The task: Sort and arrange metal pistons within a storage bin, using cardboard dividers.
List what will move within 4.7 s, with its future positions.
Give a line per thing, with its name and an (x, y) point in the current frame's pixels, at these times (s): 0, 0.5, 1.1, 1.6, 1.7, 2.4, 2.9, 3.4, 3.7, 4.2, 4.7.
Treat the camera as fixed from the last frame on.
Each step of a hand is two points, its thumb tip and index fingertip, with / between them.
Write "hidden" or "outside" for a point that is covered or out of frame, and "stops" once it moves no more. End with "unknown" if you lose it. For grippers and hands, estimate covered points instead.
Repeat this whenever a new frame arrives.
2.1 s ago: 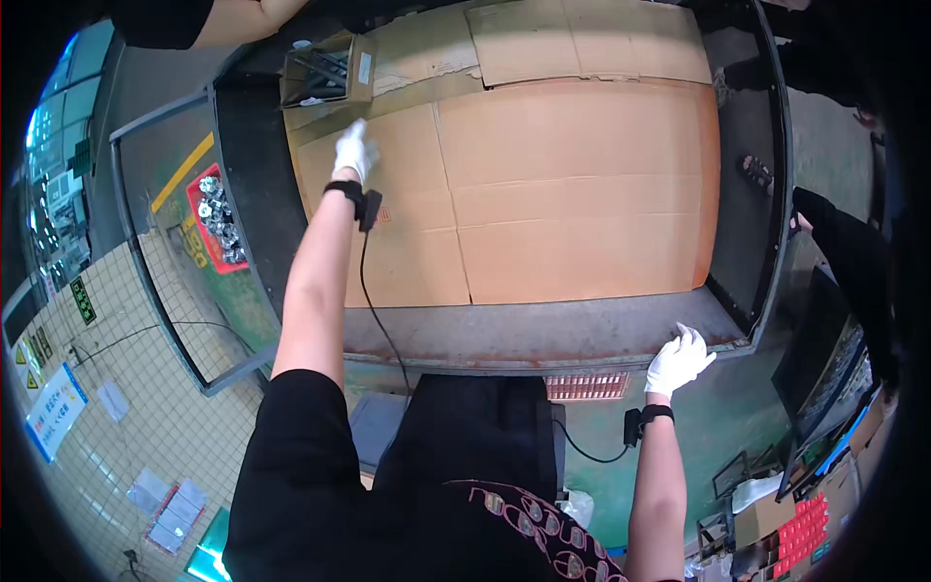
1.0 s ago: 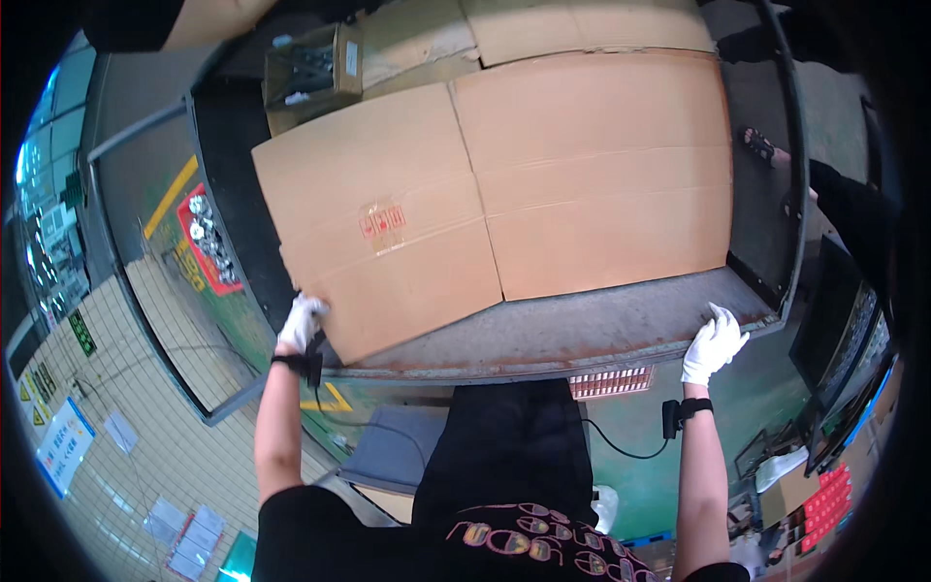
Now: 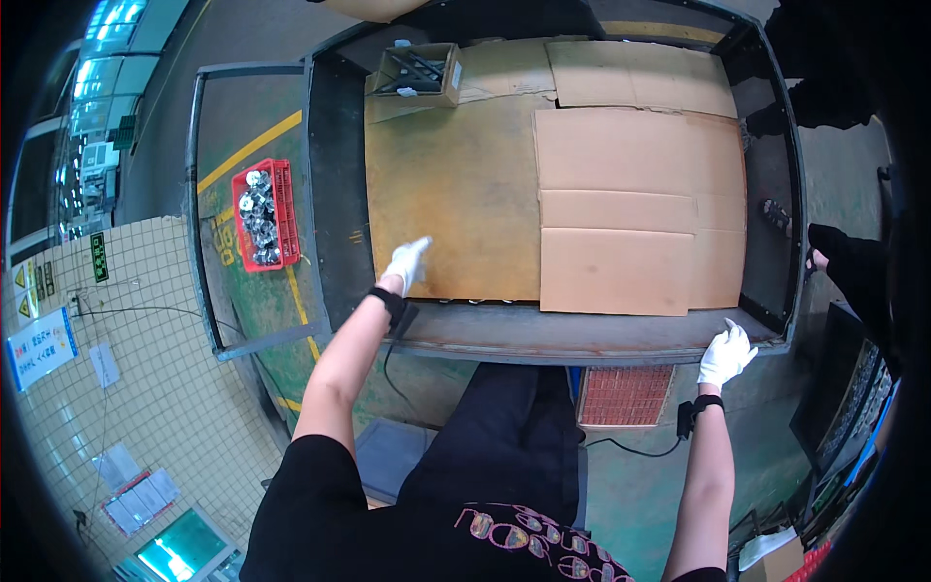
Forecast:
small cardboard box of tools: (416, 76) (422, 79) (380, 252) (333, 328) (334, 329) (309, 330) stops
yellow-brown wooden board: (454, 201) (454, 201) (454, 201) (454, 201) (454, 201) (454, 201) (454, 201) (439, 200) (408, 194) (358, 180) (377, 165)
cardboard strip with torn surface: (498, 70) (498, 70) (498, 70) (498, 70) (498, 70) (498, 70) (498, 70) (498, 70) (434, 71) (419, 49) (439, 40)
left hand: (430, 238)/(424, 244) (435, 95)/(439, 108) (364, 293)/(366, 297) (321, 363)/(325, 366) (320, 362)/(324, 364) (407, 240)/(407, 243) (386, 225)/(385, 231) (381, 223)/(381, 228) (375, 216)/(373, 225) (366, 209)/(353, 224) (352, 101)/(367, 124)
right hand: (727, 334)/(728, 321) (663, 338)/(671, 331) (670, 332)/(673, 322) (668, 325)/(670, 314) (668, 325)/(671, 315) (663, 327)/(661, 316) (661, 342)/(662, 328) (662, 332)/(660, 321) (660, 329)/(658, 318) (658, 327)/(658, 317) (412, 285)/(434, 249)

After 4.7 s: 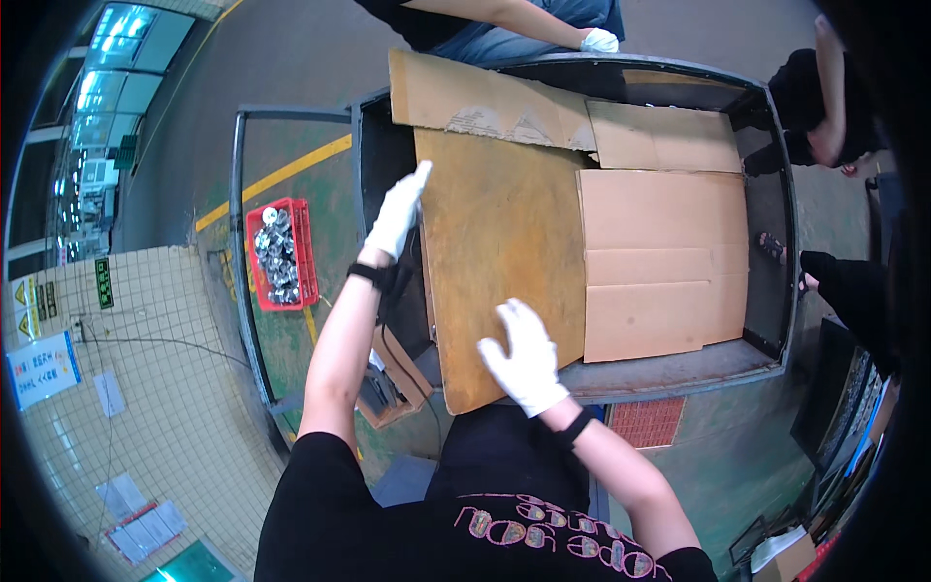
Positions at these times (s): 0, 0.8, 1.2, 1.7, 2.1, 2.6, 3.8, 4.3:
yellow-brown wooden board: (502, 255) (503, 258) (545, 300) (576, 521) (607, 503) (575, 539) (496, 543) (501, 544)
cardboard strip with torn surface: (492, 105) (489, 107) (506, 110) (425, 256) (628, 429) (706, 510) (603, 536) (612, 548)
left hand: (425, 167)/(434, 189) (423, 108)/(423, 116) (405, 100)/(406, 104) (237, 184)/(252, 164) (635, 367)/(641, 310) (677, 471)/(697, 417) (565, 557)/(557, 536) (588, 553)/(572, 533)
right hand: (489, 344)/(506, 311) (519, 374)/(499, 371) (512, 395)/(495, 389) (557, 446)/(541, 435) (637, 516)/(634, 493) outside (421, 523)/(420, 511) (431, 525)/(430, 517)

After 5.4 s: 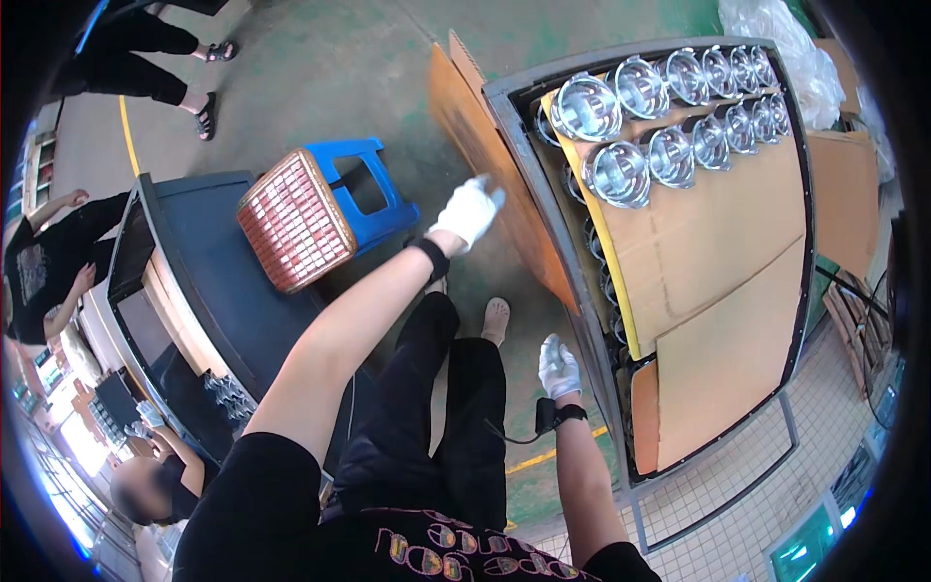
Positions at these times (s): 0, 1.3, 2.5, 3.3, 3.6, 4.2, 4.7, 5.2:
large folded cardboard sheet: (177, 320) (177, 320) (174, 336) (254, 23) (398, 146) (371, 158) stops
cardboard strip with torn surface: (468, 70) (468, 70) (468, 70) (468, 70) (468, 70) (455, 72) (504, 63) outside
left hand: (498, 192)/(482, 179) (281, 351)/(283, 344) (243, 395)/(252, 376) (244, 367)/(260, 349) (245, 406)/(257, 391) (260, 448)/(271, 434) (269, 458)/(280, 448) (271, 419)/(278, 413)
right hand: (563, 345)/(559, 337) (266, 309)/(279, 300) (175, 341)/(183, 330) (387, 153)/(422, 105) (460, 198)/(474, 175) (472, 80)/(473, 62) (516, 42)/(515, 47) outside

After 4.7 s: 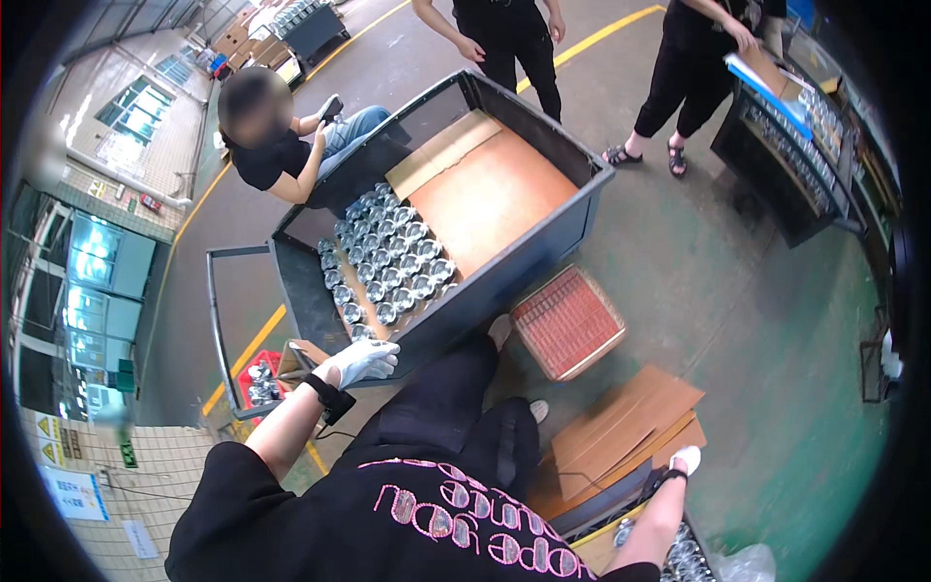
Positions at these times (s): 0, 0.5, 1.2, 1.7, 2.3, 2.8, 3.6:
cardboard strip with torn surface: (681, 441) (729, 417) (548, 203) (419, 221) (429, 187) (426, 168) (483, 193)
left hand: (394, 349)/(400, 352) (419, 334)/(425, 339) (521, 257)/(527, 247) (381, 233)/(389, 223) (384, 193)/(398, 189) (369, 195)/(389, 187) (371, 230)/(390, 228)
right hand: (696, 446)/(692, 446) (737, 427)/(733, 430) (508, 331)/(500, 309) (546, 202)/(559, 160) unknown

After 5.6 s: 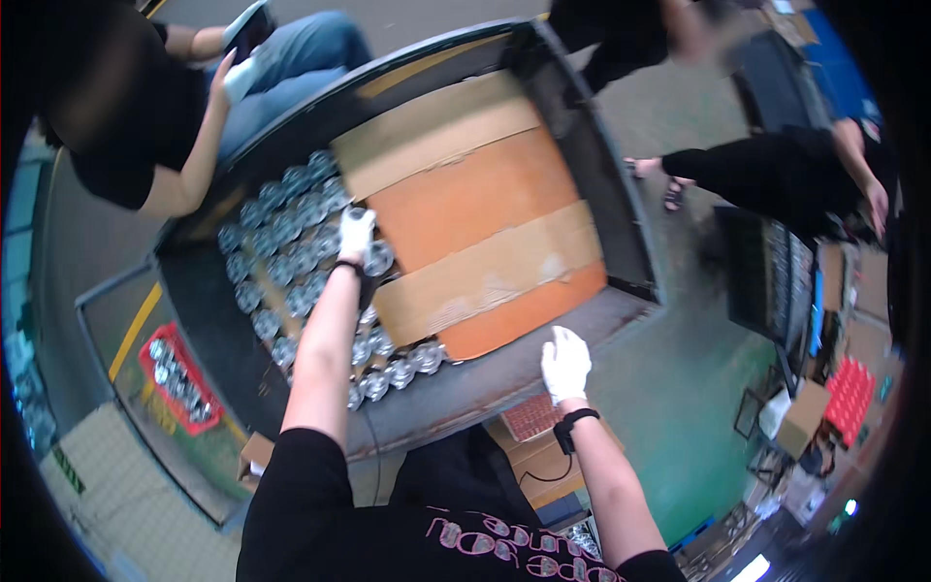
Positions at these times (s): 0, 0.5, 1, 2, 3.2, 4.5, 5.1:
plain cardboard strip: (433, 131) (438, 141) (398, 161) (461, 208) stops
left hand: (377, 215)/(369, 206) (368, 194)/(367, 199) (374, 235)/(375, 232) (409, 394)/(401, 384) (426, 499)/(427, 502) (462, 452)/(446, 442) (421, 503)/(408, 504)
right hand: (556, 347)/(561, 334) (551, 352)/(556, 342) (550, 352)/(556, 343) (546, 340)/(548, 330) (525, 408)/(522, 393) (562, 364)/(540, 346) (546, 358)/(536, 336)

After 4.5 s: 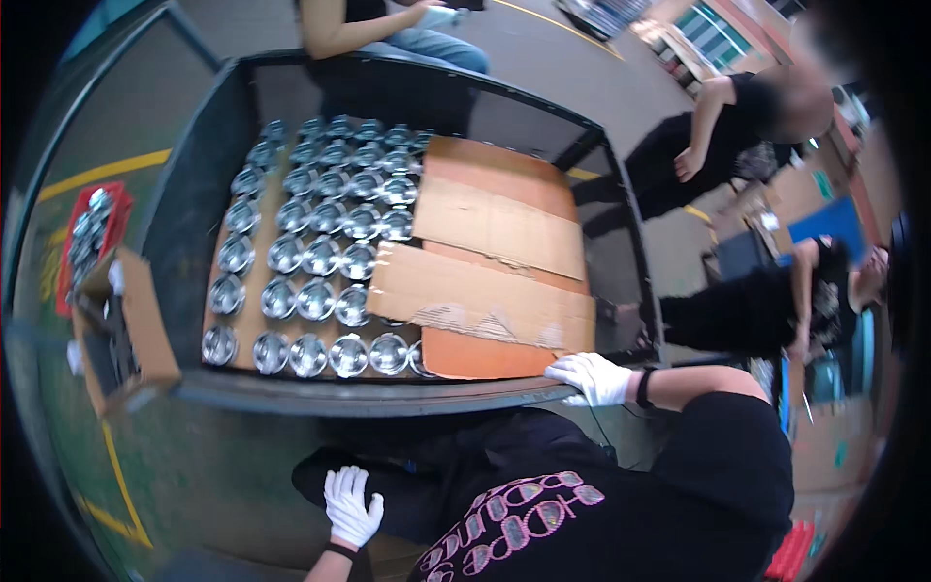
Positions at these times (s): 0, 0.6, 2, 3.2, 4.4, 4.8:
cardboard strip with torn surface: (483, 298) (483, 298) (489, 317) (497, 335) stops
plain cardboard strip: (499, 228) (499, 228) (499, 228) (486, 242) (385, 275) (327, 527)
left hand: (377, 499)/(362, 475) (309, 519)/(282, 513) (389, 319)/(371, 319) (374, 409)/(343, 390) (348, 504)/(347, 475) (354, 577)/(337, 558)
right hand: (566, 402)/(549, 372) (556, 383)/(549, 358) (568, 274)/(577, 274) (516, 193)/(520, 203) (392, 130)/(404, 134) (247, 462)/(231, 449)

